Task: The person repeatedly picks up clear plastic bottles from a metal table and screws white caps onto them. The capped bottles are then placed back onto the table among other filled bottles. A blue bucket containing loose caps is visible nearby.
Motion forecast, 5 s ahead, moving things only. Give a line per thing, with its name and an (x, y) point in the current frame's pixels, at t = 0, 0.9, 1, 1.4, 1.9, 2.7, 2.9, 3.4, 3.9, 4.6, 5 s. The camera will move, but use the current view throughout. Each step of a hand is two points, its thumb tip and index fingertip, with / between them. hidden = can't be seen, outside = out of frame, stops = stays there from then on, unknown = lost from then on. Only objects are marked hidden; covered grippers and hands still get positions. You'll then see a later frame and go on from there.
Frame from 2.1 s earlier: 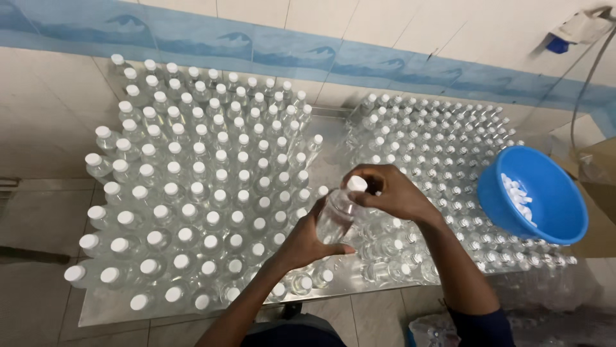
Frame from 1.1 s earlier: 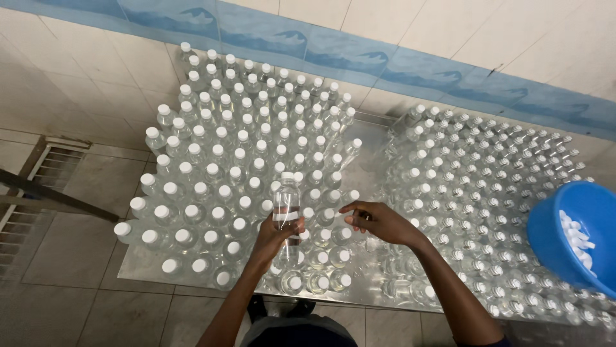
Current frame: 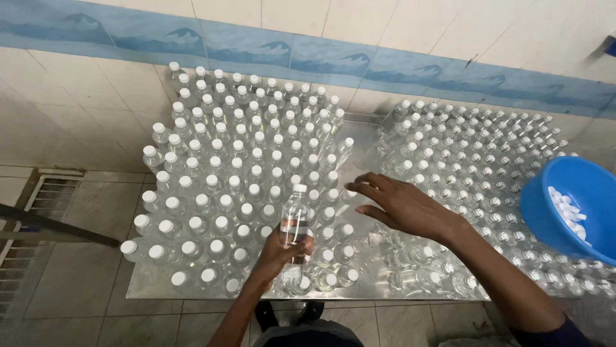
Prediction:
clear plastic bottle with white cap: (295, 224) (338, 225) (345, 227) (375, 237) (390, 257) (399, 247) (394, 235) (413, 243) (384, 223) (388, 114) (387, 121)
left hand: (309, 244)/(303, 226) (340, 258)/(339, 234) (346, 263)/(346, 235) (375, 271)/(366, 230) (386, 289)/(380, 260) (392, 243)/(400, 229) (404, 236)/(412, 215) (409, 268)/(410, 239) (360, 245)/(375, 212) (297, 255)/(277, 230) (301, 278)/(276, 255)
right hand: (358, 211)/(347, 189) (361, 204)/(347, 194) (366, 209)/(354, 197) (392, 206)/(420, 239) (409, 245)/(399, 256) (419, 242)/(446, 262) (419, 242)/(437, 265) (451, 234)/(443, 245) (406, 205)/(411, 233) (388, 109)/(391, 105) (387, 110)/(382, 103)

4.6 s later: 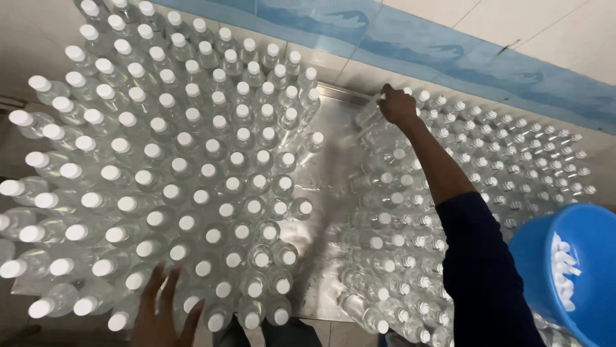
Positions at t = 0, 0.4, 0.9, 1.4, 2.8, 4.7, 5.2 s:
clear plastic bottle with white cap: (372, 110) (368, 122) (368, 122) (368, 122) (368, 122) hidden hidden
clear plastic bottle with white cap: (307, 150) (307, 150) (302, 164) (213, 268) (215, 326) (363, 93) (367, 101)
left hand: (200, 303)/(176, 268) (204, 327)/(176, 295) (216, 310)/(212, 268) (216, 323)/(231, 282) outside/(225, 331) unknown
right hand: (377, 98)/(383, 93) (374, 101)/(371, 90) (301, 162)/(307, 148) (204, 248)/(209, 215) (243, 320)/(257, 315) (365, 84)/(365, 77) (358, 82)/(359, 71)

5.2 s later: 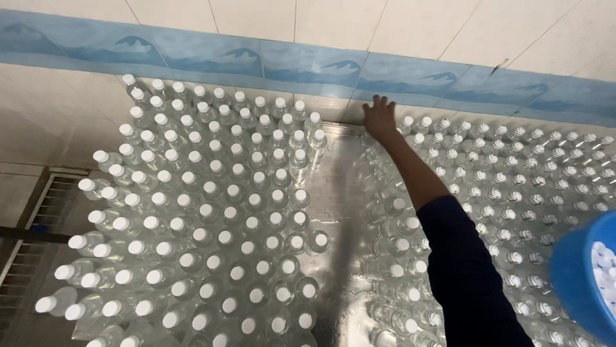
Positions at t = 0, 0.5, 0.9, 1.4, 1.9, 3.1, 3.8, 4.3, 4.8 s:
clear plastic bottle with white cap: (314, 148) (315, 169) (257, 293) (199, 300) (205, 300) outside outside (318, 339) (352, 228)
right hand: (360, 121)/(360, 111) (311, 160)/(317, 149) (234, 275)/(245, 266) (281, 300)/(274, 290) (224, 298)/(229, 265) outside outside (350, 309)/(367, 338) (376, 204)/(370, 206)

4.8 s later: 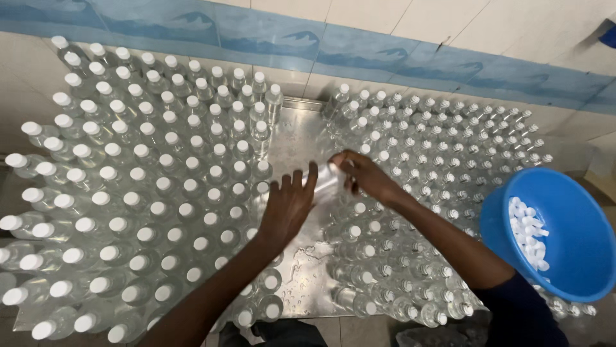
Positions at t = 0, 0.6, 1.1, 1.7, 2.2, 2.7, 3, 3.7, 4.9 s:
clear plastic bottle with white cap: (316, 185) (336, 138) hidden hidden hidden hidden hidden hidden hidden
clear plastic bottle with white cap: (279, 216) (279, 216) (277, 217) (225, 244) (175, 241) (177, 252) (173, 294) (171, 262) (244, 311)
left hand: (308, 207)/(312, 165) (185, 301)/(152, 270) (224, 286)/(210, 248) (229, 285)/(229, 258) (167, 265)/(182, 249) (168, 304)/(176, 262) outside/(185, 291) (156, 290)/(181, 274) outside/(237, 310)
right hand: (336, 160)/(331, 164) (341, 139)/(342, 129) (275, 217)/(276, 206) (219, 219)/(218, 201) (227, 236)/(229, 226) (195, 252)/(195, 230) (169, 298)/(156, 264) (216, 258)/(208, 235) (269, 289)/(294, 322)

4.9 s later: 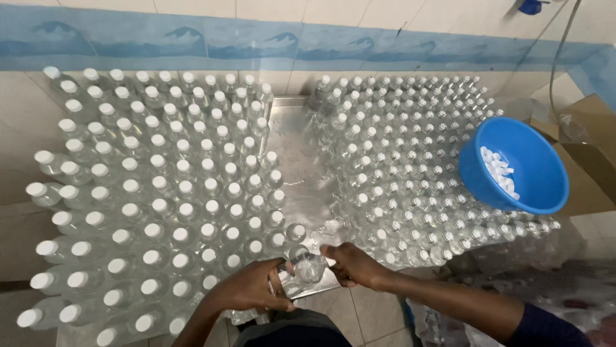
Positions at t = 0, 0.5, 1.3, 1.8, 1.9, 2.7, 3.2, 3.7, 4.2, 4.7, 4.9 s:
clear plastic bottle with white cap: (298, 273) (323, 267) (325, 124) (320, 117) hidden hidden hidden hidden hidden hidden hidden
clear plastic bottle with white cap: (260, 135) (260, 135) (260, 135) (260, 135) (260, 135) (291, 157) (235, 232) (227, 234) (237, 234) (206, 232) (210, 238)
left hand: (294, 308)/(295, 269) (319, 294)/(321, 272) (306, 184)/(289, 141) (242, 315)/(205, 304) (247, 304)/(213, 288) (294, 224)/(254, 169) (243, 239)/(238, 227) (236, 240)/(230, 224) (247, 263)/(241, 221) (219, 241)/(213, 228) (220, 245)/(215, 229)
right hand: (320, 245)/(347, 265) (346, 238)/(360, 256) (318, 113)/(318, 110) (321, 110)/(313, 104) (298, 117)/(294, 108) (289, 161)/(288, 143) (281, 202)/(274, 193) (278, 223)/(274, 215) (268, 215)/(259, 194) (289, 225)/(287, 216) (278, 226)/(277, 220)

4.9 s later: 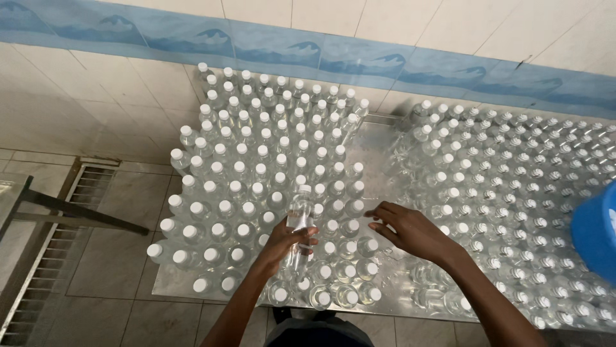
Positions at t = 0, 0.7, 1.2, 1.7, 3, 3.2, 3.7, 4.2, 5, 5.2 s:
clear plastic bottle with white cap: (299, 224) (344, 259) (367, 294) (399, 299) (419, 163) (415, 159) hidden hidden hidden hidden
clear plastic bottle with white cap: (346, 129) (346, 129) (346, 129) (346, 129) (346, 129) (346, 129) (362, 169) (363, 210) (302, 226) (315, 234)
left hand: (311, 231)/(305, 216) (343, 295)/(354, 246) (352, 318)/(378, 301) (387, 318)/(412, 308) (361, 252)/(339, 218) (335, 283)/(308, 255) (356, 267)/(341, 233) (384, 250)/(361, 198) (311, 238)/(305, 224) (315, 264)/(321, 235)
right hand: (372, 227)/(370, 222) (372, 238)/(394, 251) (403, 297)/(404, 284) (438, 315)/(438, 288) (421, 163)/(422, 154) (404, 160)/(404, 154) (369, 166)/(368, 161) (381, 174)/(375, 188) (354, 213)/(349, 200) (343, 220)/(335, 198)

